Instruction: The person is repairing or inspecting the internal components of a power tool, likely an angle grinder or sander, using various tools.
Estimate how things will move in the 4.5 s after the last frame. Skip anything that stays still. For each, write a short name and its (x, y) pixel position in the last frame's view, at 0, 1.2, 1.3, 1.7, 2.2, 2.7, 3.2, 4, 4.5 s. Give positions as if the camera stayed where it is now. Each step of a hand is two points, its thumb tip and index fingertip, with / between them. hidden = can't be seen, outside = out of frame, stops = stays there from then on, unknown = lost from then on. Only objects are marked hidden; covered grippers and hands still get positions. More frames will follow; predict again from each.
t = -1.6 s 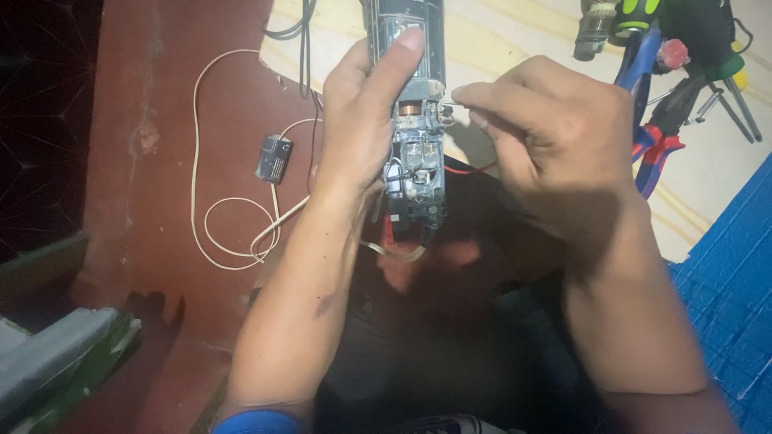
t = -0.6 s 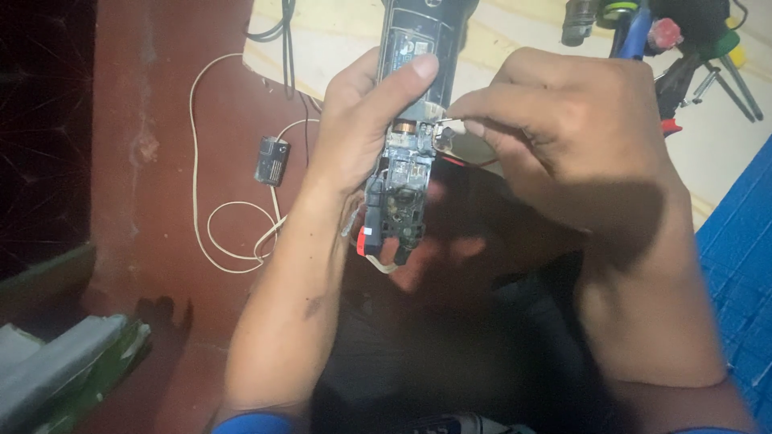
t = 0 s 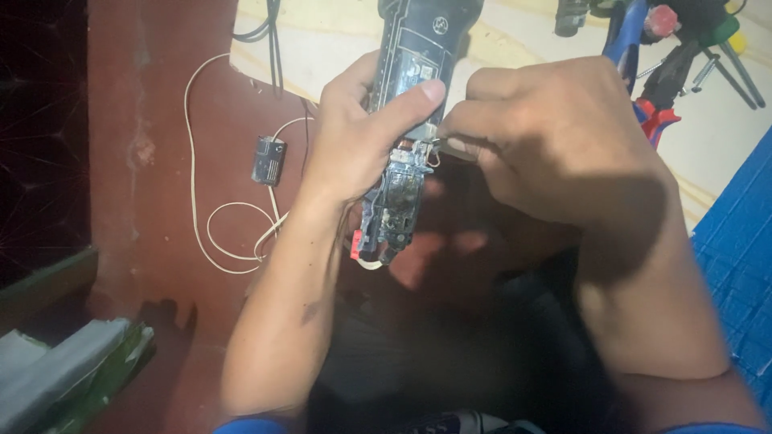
dark blue-grey angle grinder body: (408, 121) (353, 76) (355, 78) (341, 76) (330, 73) (335, 72) (333, 71) (325, 78) (344, 72)
red test probe: hidden (451, 148) (463, 145) (456, 147) (458, 150) (472, 128) (481, 114) (433, 140) hidden
left hand: (433, 87)/(432, 68) (353, 55)/(345, 26) (355, 56)/(343, 24) (324, 49)/(319, 23) (291, 46)/(294, 13) (296, 49)/(292, 13) (280, 45)/(285, 11) (304, 27)/(313, 4) (309, 37)/(333, 8)
right hand: (478, 140)/(460, 132) (418, 139)/(424, 131) (417, 137)/(425, 127) (418, 133)/(422, 122) (422, 140)/(416, 127) (419, 140)/(436, 150) (445, 130)/(437, 135) (415, 182)/(386, 121) (497, 94)/(463, 47)

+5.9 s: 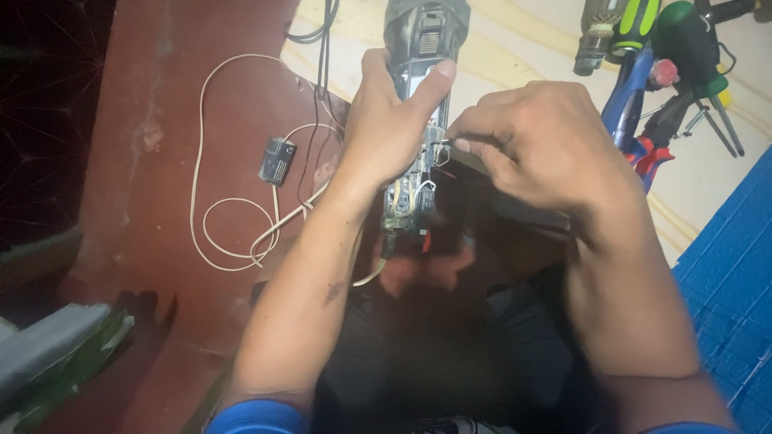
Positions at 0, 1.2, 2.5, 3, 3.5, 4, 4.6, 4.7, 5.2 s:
dark blue-grey angle grinder body: (420, 108) (425, 109) (427, 110) (427, 111) (411, 84) (406, 73) (398, 72) (399, 73) (386, 68)
red test probe: hidden hidden hidden hidden (505, 113) (504, 108) (523, 152) (516, 151) (492, 158)
left hand: (447, 66)/(400, 56) (450, 65)/(407, 54) (458, 76)/(406, 54) (462, 84)/(406, 48) (421, 36)/(399, 24) (390, 20)/(386, 12) (382, 23)/(373, 8) (383, 25)/(372, 9) (366, 19)/(355, 2)
right hand: (471, 151)/(459, 139) (486, 145)/(462, 131) (473, 150)/(460, 138) (470, 151)/(458, 137) (462, 141)/(470, 124) (457, 125)/(463, 125) (447, 138)/(460, 142) (446, 137)/(457, 139) (447, 134)/(441, 120)

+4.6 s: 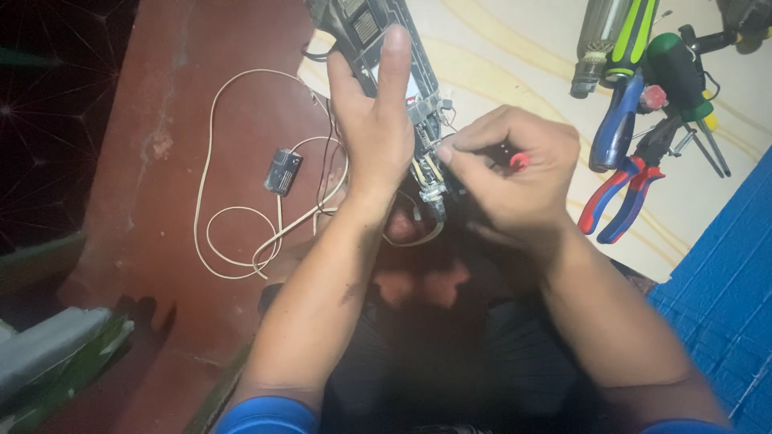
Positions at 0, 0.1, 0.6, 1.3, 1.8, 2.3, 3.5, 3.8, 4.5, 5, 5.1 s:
dark blue-grey angle grinder body: (404, 87) (405, 87) (394, 82) (386, 71) (421, 50) (412, 75) (388, 77) (379, 78) (391, 85) stops
red test probe: (519, 162) (512, 161) (490, 166) (503, 162) (539, 151) (544, 141) (461, 145) (452, 161) (450, 148) stops
left hand: (393, 41)/(383, 29) (393, 43)/(382, 30) (378, 37)/(367, 23) (355, 29)/(355, 19) (353, 25)/(380, 34) (373, 37)/(403, 6) (389, 29)/(372, 26) (375, 34)/(349, 25) (400, 41)/(345, 34) (389, 43)/(350, 25) (391, 43)/(350, 26)
right hand: (449, 147)/(461, 151) (448, 147)/(458, 148) (449, 143)/(444, 130) (428, 169)/(463, 125) (472, 169)/(479, 120) (519, 133)/(500, 103) (457, 154)/(465, 140) (450, 164)/(458, 156) (454, 152)/(454, 154) stops

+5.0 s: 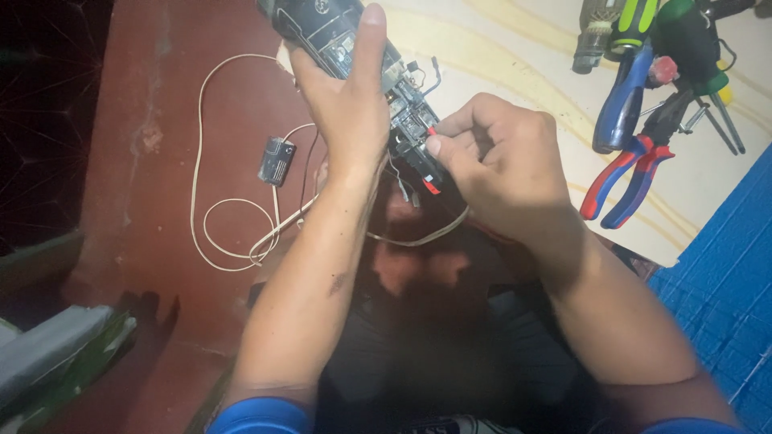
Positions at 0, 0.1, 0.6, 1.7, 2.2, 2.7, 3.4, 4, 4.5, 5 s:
dark blue-grey angle grinder body: (372, 70) (373, 70) (376, 64) (386, 59) (391, 61) (406, 83) stops
red test probe: (433, 134) (435, 134) (437, 129) (448, 129) (455, 126) (454, 137) (449, 126) (442, 127) (439, 116) (441, 127)
left hand: (370, 20)/(329, 2) (372, 20)/(330, 3) (381, 19)/(307, 6) (394, 14)/(334, 33) (399, 29)/(325, 29) (446, 144)/(416, 30) (441, 130)/(415, 46) (435, 127)/(417, 48) (435, 120)/(417, 44) (436, 120)/(417, 41)
right hand: (439, 140)/(444, 138) (441, 139)/(443, 135) (440, 133)/(438, 121) (454, 139)/(449, 124) (461, 137)/(456, 116) (464, 149)/(474, 146) (458, 135)/(469, 147) (446, 136)/(456, 147) (452, 128)/(456, 140) (438, 140)/(452, 146)

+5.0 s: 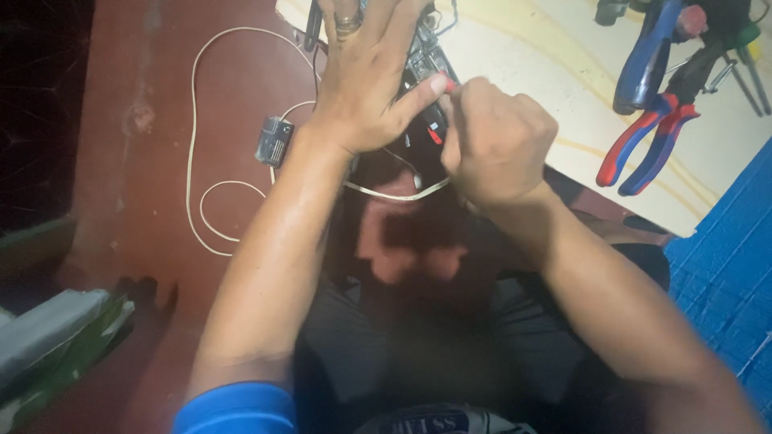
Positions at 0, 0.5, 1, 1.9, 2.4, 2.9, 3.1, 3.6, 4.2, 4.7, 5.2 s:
dark blue-grey angle grinder body: (413, 39) (422, 44) (414, 47) (376, 16) (368, 9) (389, 7) (383, 3) (396, 8) (392, 6) outside (450, 6)
red test probe: (449, 84) (456, 71) (447, 68) (461, 45) (506, 59) (517, 65) (532, 54) stops
left hand: (443, 79)/outside (444, 78)/outside (438, 72)/outside outside outside outside outside outside outside outside (505, 41)/outside
right hand: (445, 100)/(460, 105) (469, 83)/(463, 78) (459, 75)/(450, 67) (430, 61)/(447, 62) (456, 92)/(468, 94) (459, 93)/(459, 85) (467, 83)/(464, 77) (438, 82)/outside (470, 49)/(484, 54) (460, 62)/(462, 86) (514, 7)/outside

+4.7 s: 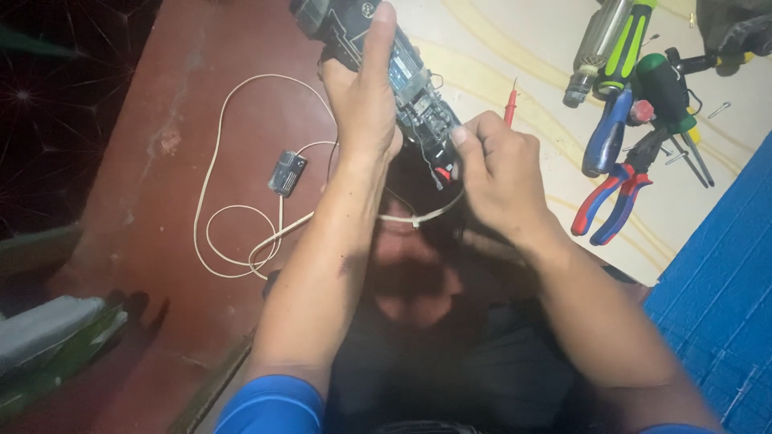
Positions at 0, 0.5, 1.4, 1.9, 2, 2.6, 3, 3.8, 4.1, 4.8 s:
dark blue-grey angle grinder body: (396, 70) (459, 90) (434, 155) (425, 158) (427, 144) (422, 110) (425, 104) (436, 42) (424, 48) (459, 51)
motor armature with black fan end: hidden (470, 40) (581, 40) (562, 7) (558, 0) (547, 14) stops
blue-grey plastic baffle ring: hidden hidden (452, 142) (445, 151) (449, 135) (463, 98) (578, 86) (586, 107) stops
left hand: (383, 13)/(390, 22) (499, 120)/(467, 59) (450, 195)/(442, 128) (453, 184)/(436, 112) (449, 168)/(431, 100) (422, 138)/(429, 72) (420, 131)/(424, 66) (422, 100)/(430, 55) (462, 98)/(433, 49) (438, 90)/(428, 12)
right hand: (462, 129)/(462, 147) (508, 100)/(549, 13) (662, 13)/(662, 14) unknown

